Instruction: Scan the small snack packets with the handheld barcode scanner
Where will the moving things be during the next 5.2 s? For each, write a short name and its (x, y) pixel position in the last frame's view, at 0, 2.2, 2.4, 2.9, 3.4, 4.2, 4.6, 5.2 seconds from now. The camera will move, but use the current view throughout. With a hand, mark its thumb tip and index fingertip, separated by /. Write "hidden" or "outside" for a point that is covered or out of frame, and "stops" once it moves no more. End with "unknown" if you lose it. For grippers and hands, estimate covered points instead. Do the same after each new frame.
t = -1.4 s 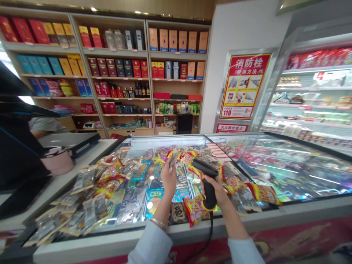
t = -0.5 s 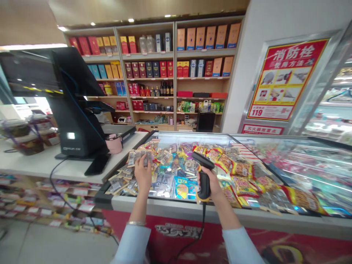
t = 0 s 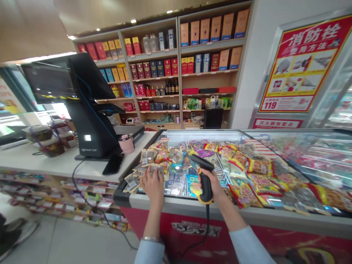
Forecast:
black and yellow barcode scanner: (205, 178) hidden (284, 179) (282, 179) (284, 177) (258, 165) (242, 168) (241, 168)
small yellow and red snack packet: (240, 161) (240, 161) (243, 160) (240, 158) (242, 159) (206, 134) (201, 143) (200, 142)
left hand: (158, 173)/(157, 168) (238, 161)/(232, 151) (239, 162)/(233, 152) (242, 165)/(232, 151) (242, 166)/(236, 150) (207, 140)/(198, 129) (203, 147)/(193, 138) (202, 147)/(193, 138)

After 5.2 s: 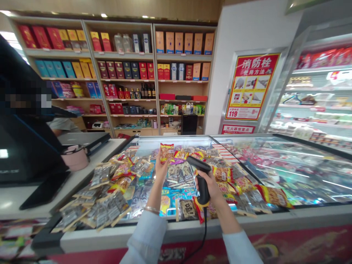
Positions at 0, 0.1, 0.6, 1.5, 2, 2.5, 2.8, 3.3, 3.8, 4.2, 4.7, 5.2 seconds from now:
black and yellow barcode scanner: (202, 180) (201, 181) (182, 185) (183, 184) (219, 175) (242, 181) (247, 184) (245, 184) (237, 180) (208, 176) (190, 180) (190, 182)
small yellow and red snack packet: (167, 153) (165, 154) (138, 162) (132, 164) (136, 167) stops
small yellow and red snack packet: (222, 173) (222, 173) (222, 173) (222, 173) (222, 173) (222, 173) (224, 174) (218, 172) (190, 159) (171, 156) (161, 159) (160, 159)
left hand: (169, 158)/(161, 149) (166, 160)/(158, 149) (140, 165)/(136, 160) (145, 165)/(143, 156) (177, 161)/(177, 150) (210, 173)/(211, 160) (220, 181)/(220, 166) (216, 179)/(215, 168) (193, 170)/(193, 159) (169, 164)/(167, 155) (160, 164)/(154, 156) (160, 164)/(152, 156)
right hand: (198, 171)/(198, 177) (197, 171)/(196, 177) (178, 174)/(177, 178) (180, 173)/(179, 178) (217, 168)/(216, 172) (240, 174)/(237, 176) (245, 176)/(241, 179) (244, 176)/(241, 179) (231, 172)/(231, 176) (205, 168)/(205, 173) (185, 172)/(186, 178) (185, 173)/(184, 179)

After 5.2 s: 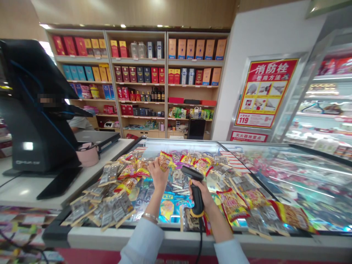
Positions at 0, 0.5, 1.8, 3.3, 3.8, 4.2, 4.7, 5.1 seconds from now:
black and yellow barcode scanner: (196, 189) (196, 188) (178, 192) (277, 201) (276, 202) (256, 196) (229, 189) (214, 194)
small yellow and red snack packet: (166, 161) (147, 160) (131, 174) (140, 185) stops
grey snack packet with tan edges: hidden hidden hidden (219, 183) (220, 183) (215, 175) (177, 160) (173, 163)
left hand: (165, 167)/(159, 158) (149, 165)/(141, 158) (136, 174)/(131, 171) (221, 187)/(219, 179) (224, 189)/(221, 181) (214, 179)/(212, 172) (178, 167)/(175, 163) (174, 168)/(170, 161)
right hand: (192, 179)/(190, 185) (192, 179)/(191, 185) (175, 181)/(175, 187) (273, 193)/(269, 196) (274, 192)/(269, 195) unknown

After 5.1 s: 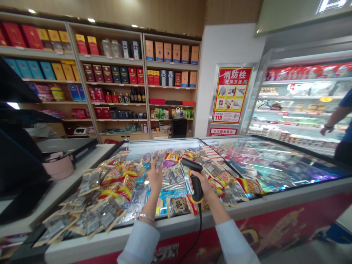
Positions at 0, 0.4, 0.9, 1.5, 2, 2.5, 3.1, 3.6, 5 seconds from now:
black and yellow barcode scanner: (195, 180) (193, 178) (193, 178) (190, 179) (167, 184) (153, 191) (154, 190) (157, 188) hidden
grey snack packet with tan edges: (158, 161) (158, 160) (158, 159) (146, 161) (107, 178) (106, 191) (101, 195) (106, 192) (108, 193)
left hand: (160, 166)/(156, 160) (159, 166)/(156, 160) (159, 166)/(156, 160) (147, 169)/(140, 158) (110, 181)/(104, 172) (107, 192)/(107, 186) (103, 193)/(106, 189) (102, 193)/(103, 188) (191, 165)/(191, 160)
right hand: (191, 171)/(191, 175) (190, 171)/(190, 176) (190, 171)/(190, 176) (186, 173)/(185, 176) (163, 176)/(162, 180) (149, 184)/(149, 186) (151, 183)/(150, 186) (154, 181)/(152, 184) unknown

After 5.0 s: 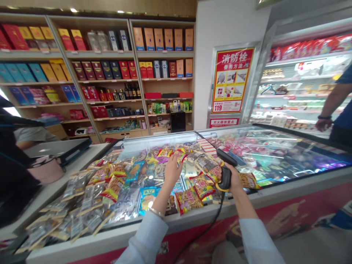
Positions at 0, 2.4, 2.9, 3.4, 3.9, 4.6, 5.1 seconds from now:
black and yellow barcode scanner: hidden (202, 168) (163, 182) (163, 185) (163, 185) (167, 181) (148, 185)
grey snack packet with tan edges: hidden (149, 155) (132, 160) (120, 161) (118, 160) (114, 157) (80, 186)
left hand: (180, 162)/(181, 157) (151, 157)/(151, 153) (132, 161)/(127, 156) (125, 162)/(116, 155) unknown

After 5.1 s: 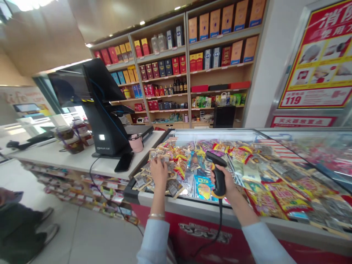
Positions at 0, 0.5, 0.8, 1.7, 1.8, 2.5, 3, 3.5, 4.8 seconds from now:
black and yellow barcode scanner: (218, 173) (214, 177) (212, 180) (212, 177) (213, 178) (309, 184) (308, 189) (307, 190) (288, 183)
grey snack packet with tan edges: (160, 158) (164, 164) (165, 165) (166, 168) stops
dark snack packet with large white character: (236, 189) (236, 189) (236, 189) (236, 189) (236, 189) (236, 189) (233, 189) (237, 162) (213, 146)
left hand: (164, 162)/(160, 155) (165, 167)/(166, 161) (167, 169)/(168, 162) (161, 168)/(163, 165) (160, 167)/(161, 164) (226, 173)/(226, 166) (239, 200)/(240, 182) (243, 169)/(241, 157) (209, 146)/(212, 143)

